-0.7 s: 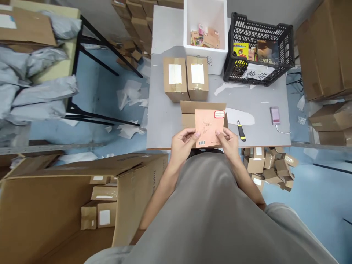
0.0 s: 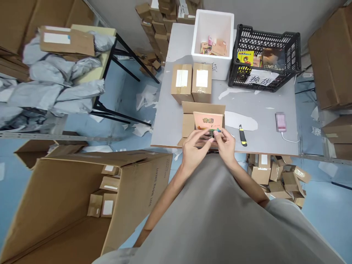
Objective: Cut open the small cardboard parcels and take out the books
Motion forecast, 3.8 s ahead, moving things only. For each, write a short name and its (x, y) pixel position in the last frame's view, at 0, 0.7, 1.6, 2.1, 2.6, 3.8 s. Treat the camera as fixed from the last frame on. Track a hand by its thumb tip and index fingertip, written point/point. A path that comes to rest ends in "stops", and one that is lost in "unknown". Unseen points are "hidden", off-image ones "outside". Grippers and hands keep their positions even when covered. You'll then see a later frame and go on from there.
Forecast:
small pink book: (208, 125) (211, 129) (207, 124) (205, 117) (220, 116) (209, 119)
left hand: (210, 137)/(208, 129) (199, 131)/(199, 128) (190, 120)/(192, 123) (203, 126)/(203, 119) (220, 131)/(225, 126) (204, 119)/(199, 108)
right hand: (213, 131)/(210, 131) (219, 131)/(217, 128) (214, 123)/(213, 129) (212, 120)/(212, 118) unknown

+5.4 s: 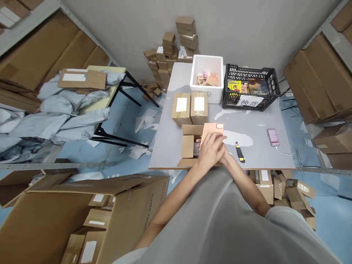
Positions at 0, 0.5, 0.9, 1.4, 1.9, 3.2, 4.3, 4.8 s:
small pink book: (212, 133) (209, 140) (213, 149) (210, 87) (207, 75) stops
open cardboard box: (196, 145) (196, 145) (196, 145) (196, 145) (196, 145) (223, 188) (308, 228) (317, 212)
left hand: (221, 143)/(228, 138) (206, 136)/(206, 134) (210, 147)/(208, 142) (201, 91)/(197, 84) (170, 137)/(169, 138) (196, 180)/(203, 177) (304, 214)/(297, 220) (324, 214)/(314, 212)
right hand: (209, 136)/(207, 137) (220, 141)/(216, 138) (224, 147)/(220, 145) (222, 95)/(224, 90) (229, 138)/(228, 141) (256, 189)/(252, 184) (342, 244)/(342, 250) outside

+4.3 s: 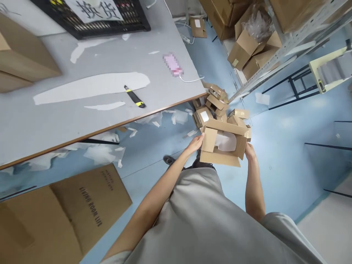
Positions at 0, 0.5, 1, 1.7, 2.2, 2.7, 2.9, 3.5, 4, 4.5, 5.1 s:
open cardboard box: (224, 142) (234, 128) (192, 142) (192, 142) (192, 142) (192, 142) (192, 142) (192, 142) (192, 142) (192, 142) hidden
sealed cardboard parcel with white labels: (11, 79) (11, 79) (11, 79) (11, 79) (11, 79) (11, 79) (11, 79) outside outside outside (87, 126)
left hand: (206, 132)/(207, 140) (224, 124)/(224, 128) (178, 139)/(182, 138) outside outside outside outside outside outside outside (13, 152)/outside
right hand: (241, 140)/(241, 144) (260, 141)/(259, 143) (229, 126)/(228, 126) (5, 168)/(31, 160) outside outside outside outside outside/(5, 82) outside (39, 109)/(58, 106)

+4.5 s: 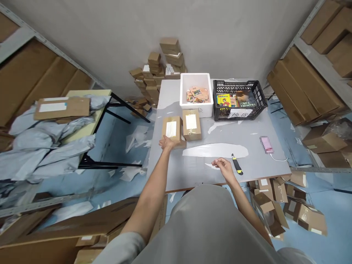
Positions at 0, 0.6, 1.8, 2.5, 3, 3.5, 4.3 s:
sealed cardboard parcel with white labels: (173, 132) (195, 170) (201, 164) (200, 162) (198, 165) (199, 162) (197, 166)
left hand: (180, 142)/(166, 135) (178, 189)/(176, 168) (181, 172)/(183, 173) (172, 168)/(181, 170) (173, 167)/(180, 169) (180, 179)/(181, 173) (179, 175)/(180, 172)
right hand: (215, 159)/(214, 165) (204, 166)/(206, 163) (217, 164)/(217, 168) (218, 162)/(217, 161) (212, 163)/(212, 162) (216, 168)/(215, 167) (211, 166)/(211, 165)

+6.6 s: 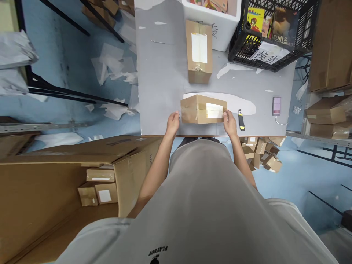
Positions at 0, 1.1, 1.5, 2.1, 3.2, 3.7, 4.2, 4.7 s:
sealed cardboard parcel with white labels: (203, 110) (199, 116) (200, 116) (201, 116) (213, 115) (198, 117) (206, 117) (212, 116)
left hand: (179, 109)/(183, 113) (186, 120)/(183, 118) (186, 118)/(184, 117) (200, 117)/(182, 102) (193, 111)/(192, 114) (179, 114)/(178, 115) (182, 116)/(181, 114) (190, 116)/(191, 114)
right hand: (223, 112)/(223, 109) (213, 118)/(211, 117) (212, 116)/(212, 117) (215, 116)/(214, 117) (229, 114)/(229, 112) (215, 114)/(215, 114) (225, 112)/(224, 114) (232, 113)/(230, 116)

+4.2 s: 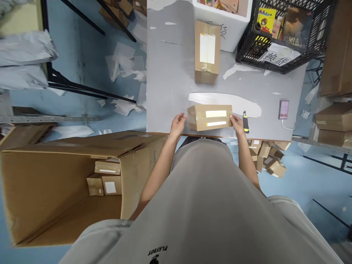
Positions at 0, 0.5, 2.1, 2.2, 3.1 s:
sealed cardboard parcel with white labels: (210, 117) (216, 117) (203, 115) (203, 114) (201, 116)
left hand: (187, 115)/(186, 113) (194, 116)/(196, 114) (180, 107)/(186, 110) (180, 105)/(187, 109) (182, 116)/(182, 111)
right hand: (230, 114)/(228, 116) (237, 115)/(234, 118) (226, 110)/(222, 114) unknown

